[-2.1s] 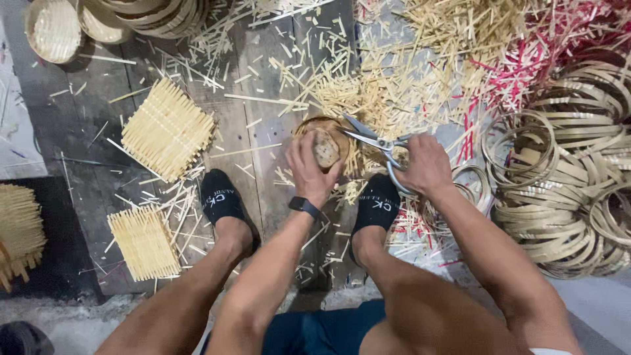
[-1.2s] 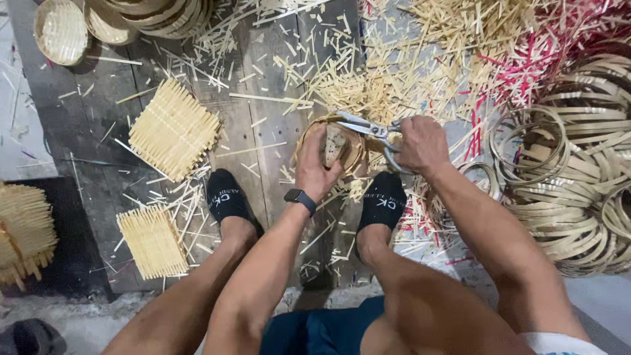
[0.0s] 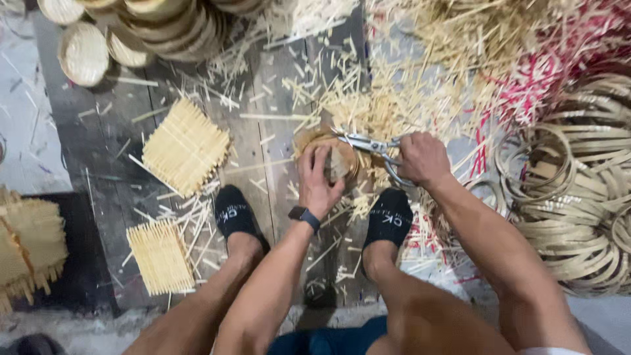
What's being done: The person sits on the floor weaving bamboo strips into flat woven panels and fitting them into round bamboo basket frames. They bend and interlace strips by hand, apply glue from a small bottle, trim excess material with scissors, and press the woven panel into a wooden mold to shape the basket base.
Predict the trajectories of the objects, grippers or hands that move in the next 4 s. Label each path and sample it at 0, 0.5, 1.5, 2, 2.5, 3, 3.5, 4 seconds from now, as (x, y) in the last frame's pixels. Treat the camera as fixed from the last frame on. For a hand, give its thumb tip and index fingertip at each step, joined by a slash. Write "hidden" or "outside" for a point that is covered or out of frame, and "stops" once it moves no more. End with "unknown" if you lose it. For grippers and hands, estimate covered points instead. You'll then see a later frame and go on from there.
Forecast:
large metal scissors: (378, 147) (384, 148) (379, 150) (398, 150) (413, 122) (442, 119) stops
round wooden mold with block handle: (335, 162) (335, 163) (340, 173) (342, 172) (344, 178) (350, 180) stops
small round woven bamboo basket: (330, 161) (332, 160) (338, 171) (339, 171) (342, 177) (350, 176) (355, 181) (355, 181)
left hand: (341, 179)/(327, 144) (344, 180)/(324, 142) (340, 193)/(355, 166) (334, 196)/(353, 173) (339, 204)/(354, 172) (338, 163)/(333, 150) (338, 169)/(332, 161) (333, 187)/(330, 184)
right hand: (397, 157)/(406, 144) (397, 157)/(408, 141) (394, 162)/(410, 145) (408, 165)/(421, 151) (427, 150)/(438, 139) (369, 167)/(372, 159) (368, 166)/(374, 166) (380, 177)/(381, 173)

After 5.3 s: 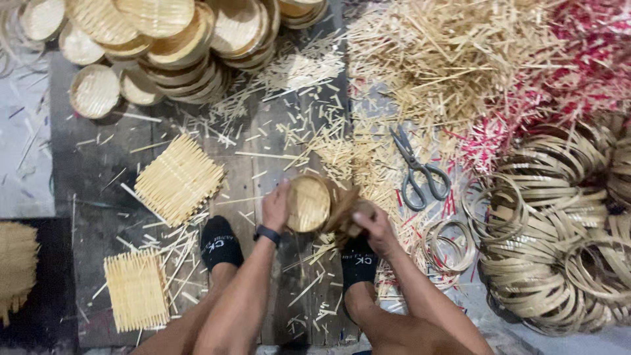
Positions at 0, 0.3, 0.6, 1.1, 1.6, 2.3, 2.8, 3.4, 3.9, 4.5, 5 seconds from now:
round wooden mold with block handle: (347, 213) (355, 210) (343, 206) (327, 206) (308, 214) stops
small round woven bamboo basket: (307, 203) (266, 111) hidden hidden hidden hidden hidden hidden hidden hidden hidden
bamboo strip ring: hidden outside outside outside outside outside outside (263, 128) hidden hidden (443, 261)
small glue bottle with red tip: hidden hidden hidden hidden hidden hidden hidden hidden outside outside (486, 330)
left hand: (287, 180)/(290, 185) (228, 101)/(251, 106) (301, 149)/(287, 136) (279, 187)/(276, 178) (101, 200)/(93, 196) (3, 151)/outside (21, 137)/(14, 132) (255, 172)/(252, 146) (394, 208)/(396, 201) (393, 241)/(397, 228) (414, 257)/(423, 251)
right hand: (357, 217)/(350, 203) (364, 211)/(357, 201) (356, 210)/(351, 198) (348, 205)/(351, 209) (352, 206)/(350, 191) (121, 183)/(127, 168) (124, 183)/(130, 169) (281, 157)/(288, 164) outside outside (461, 324)/(480, 304)

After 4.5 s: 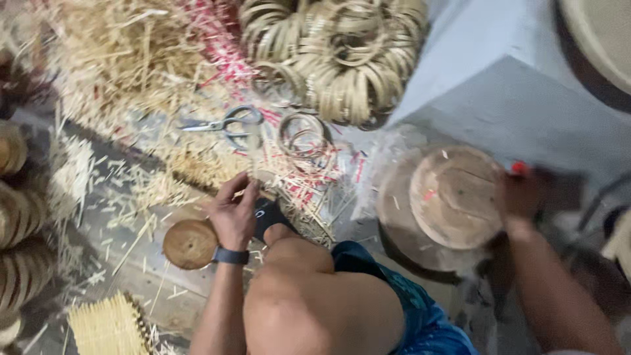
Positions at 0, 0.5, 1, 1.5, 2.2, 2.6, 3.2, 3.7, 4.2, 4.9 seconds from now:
small glue bottle with red tip: (513, 172) (304, 171) (292, 165) (297, 167) (380, 148) (471, 159) (492, 159) hidden hidden hidden
square woven bamboo panel: (108, 327) (108, 327) (108, 327) (108, 327) (108, 327) (108, 327) (108, 327) (108, 327) (102, 336) (201, 236)
left hand: (253, 186)/(246, 176) (254, 183)/(248, 174) (257, 188)/(250, 176) (264, 187)/(259, 175) (265, 117)/(208, 91) (244, 208)/(231, 199) (182, 248)/(170, 245) (161, 298)/(119, 321) (112, 344)/(110, 346) (209, 253)/(191, 259)
right hand: (497, 166)/(513, 162) (311, 181)/(304, 156) (296, 175)/(290, 151) (299, 175)/(293, 152) (379, 161)/(383, 140) (460, 166)/(480, 163) (490, 181)/(512, 175) (248, 215)/(247, 209) (245, 211)/(246, 210) (230, 215)/(228, 207)

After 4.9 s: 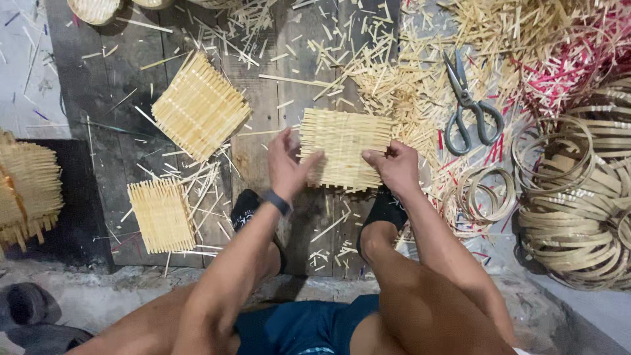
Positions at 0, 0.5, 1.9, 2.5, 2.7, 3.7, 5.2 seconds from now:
square woven bamboo panel: (345, 149) (336, 147) (344, 167) (344, 167) (344, 167) (344, 167) (341, 142)
bamboo rim ring: hidden hidden (490, 178) (397, 236) (394, 228) (367, 171) (343, 145)
left hand: (320, 156)/(302, 137) (307, 154)/(301, 144) (458, 183)/(471, 164) (398, 120)/(402, 177) (364, 123)/(368, 174) (341, 110)/(332, 124) (318, 137)/(311, 129)
right hand: (364, 156)/(369, 146) (356, 152)/(369, 140) (512, 205)/(506, 204) (402, 199)/(407, 189) (383, 186)/(381, 175) (398, 125)/(384, 155) (372, 138)/(377, 131)

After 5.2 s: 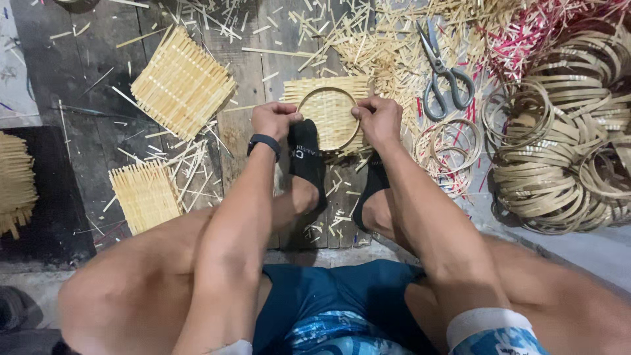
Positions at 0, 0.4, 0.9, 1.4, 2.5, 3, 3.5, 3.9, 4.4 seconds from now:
large metal scissors: (440, 68) (440, 68) (440, 68) (440, 68) (440, 68) (440, 68) (432, 78) (434, 88) (390, 107)
round wooden mold with block handle: hidden hidden hidden hidden hidden (335, 90) (327, 116) (339, 104) (348, 113)
square woven bamboo panel: (327, 113) (327, 113) (337, 113) (337, 114) (323, 125) (354, 101) (329, 112) (343, 100) (348, 108)
bamboo rim ring: (328, 118) (329, 118) (333, 120) (332, 120) (320, 128) (323, 122) (326, 115) (338, 103) (344, 111)
left hand: (303, 112)/(297, 104) (303, 115)/(297, 109) (329, 84)/(330, 81) (328, 80)/(326, 82) (302, 98)/(294, 101) (329, 117)/(333, 109) (344, 125)/(324, 98) (348, 125)/(350, 96) (357, 128)/(345, 96)
right hand: (356, 110)/(360, 103) (357, 108)/(361, 103) (325, 143)/(325, 159) (351, 124)/(346, 128) (314, 80)/(319, 83) (499, 88)/(504, 83) (426, 109)/(444, 94) (429, 119)/(440, 107) (402, 126)/(417, 110)

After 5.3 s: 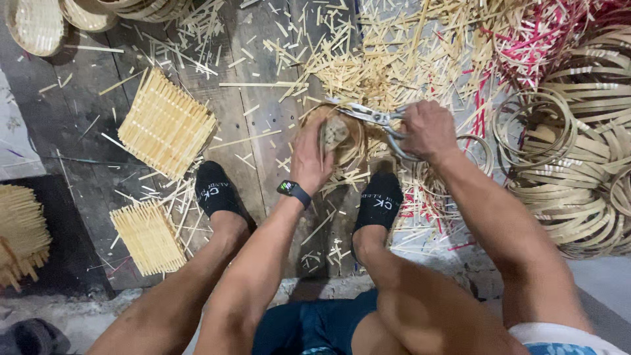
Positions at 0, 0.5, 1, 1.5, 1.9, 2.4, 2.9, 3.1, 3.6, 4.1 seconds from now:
large metal scissors: (381, 118) (390, 120) (380, 116) (373, 116) (379, 117) (385, 118) (399, 111) (435, 90) stops
round wooden mold with block handle: (333, 133) (329, 132) (332, 137) (325, 133) (332, 136) (328, 132) (330, 133) (327, 135) (340, 154) (328, 150)
square woven bamboo panel: (332, 138) (327, 131) (328, 134) (323, 131) (327, 134) (329, 131) (330, 133) (330, 134) (341, 149) (328, 152)
bamboo rim ring: (330, 136) (326, 131) (327, 133) (323, 131) (327, 134) (329, 131) (330, 133) (330, 134) (342, 148) (328, 152)
left hand: (331, 150)/(321, 117) (345, 155)/(326, 118) (340, 155)/(331, 118) (334, 155)/(316, 117) (328, 159)/(333, 121) (318, 158)/(338, 127) (330, 163)/(343, 138) (325, 139)/(307, 107) (334, 118)/(330, 113) (311, 168)/(314, 163)
right hand: (399, 129)/(415, 113) (404, 130)/(419, 117) (392, 132)/(416, 114) (391, 131)/(410, 116) (400, 126)/(413, 116) (403, 128)/(419, 119) (410, 127)/(427, 123) (424, 116)/(454, 100) (358, 138)/(359, 135) (355, 151)/(354, 153)

